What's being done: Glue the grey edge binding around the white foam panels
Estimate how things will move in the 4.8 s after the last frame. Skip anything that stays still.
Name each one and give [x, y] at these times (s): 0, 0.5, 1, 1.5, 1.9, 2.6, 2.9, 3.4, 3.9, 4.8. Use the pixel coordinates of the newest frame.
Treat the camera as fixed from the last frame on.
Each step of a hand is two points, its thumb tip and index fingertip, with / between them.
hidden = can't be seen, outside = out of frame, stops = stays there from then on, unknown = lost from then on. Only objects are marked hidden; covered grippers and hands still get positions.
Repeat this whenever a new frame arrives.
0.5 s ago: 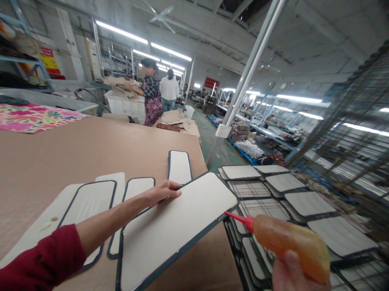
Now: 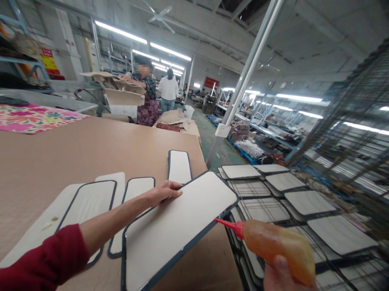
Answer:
amber glue squeeze bottle with red nozzle: [277, 246] [268, 247] [264, 249] [262, 252] [259, 256] [272, 233] [276, 225] [285, 214] [258, 236] [258, 203]
white foam panel with grey edge binding: [179, 224] [178, 225] [181, 224] [185, 218] [189, 211] [188, 203] [186, 208] [187, 218] [190, 213] [195, 216]
left hand: [186, 195]/[187, 196] [185, 194]/[184, 195] [188, 193]/[185, 193] [191, 188]/[187, 189] [195, 187]/[189, 187] [191, 180]/[187, 180] [192, 182]/[187, 182] [196, 187]/[193, 187] [195, 184]/[192, 184] [200, 188]/[196, 186]
right hand: [270, 246]/[286, 248] [263, 250]/[280, 235] [260, 256]/[275, 239] [257, 263]/[274, 235] [256, 267]/[268, 236] unknown

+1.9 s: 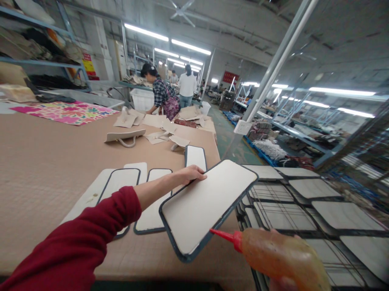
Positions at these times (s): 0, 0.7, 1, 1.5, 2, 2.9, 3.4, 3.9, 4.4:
amber glue squeeze bottle with red nozzle: [281, 258] [297, 238] [303, 230] [315, 221] [280, 238] [282, 205] [287, 219] [284, 233] [309, 253]
white foam panel with grey edge binding: [207, 204] [206, 196] [203, 200] [205, 209] [207, 205] [212, 209] [222, 213] [229, 222] [237, 227]
left hand: [213, 181]/[207, 180] [209, 174]/[205, 174] [210, 176]/[206, 176] [215, 181]/[211, 181] [213, 178]/[210, 178] [218, 183]/[214, 181] [228, 188]/[224, 185] [236, 196]/[232, 192] [244, 200]/[240, 195]

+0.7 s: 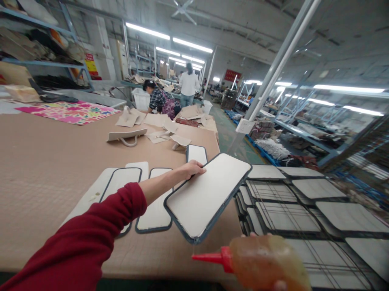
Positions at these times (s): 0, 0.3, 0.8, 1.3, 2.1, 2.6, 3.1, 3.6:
amber glue squeeze bottle with red nozzle: [302, 239] [308, 232] [321, 222] [283, 239] [286, 205] [291, 220] [288, 234] [314, 255]
white foam panel with grey edge binding: [207, 195] [205, 199] [207, 208] [209, 205] [214, 208] [224, 213] [231, 222] [239, 227]
left hand: [211, 173]/[207, 173] [212, 175]/[207, 175] [217, 180]/[213, 180] [215, 178]/[212, 177] [219, 182]/[216, 180] [231, 187]/[226, 184] [238, 195]/[234, 191] [247, 199]/[242, 195]

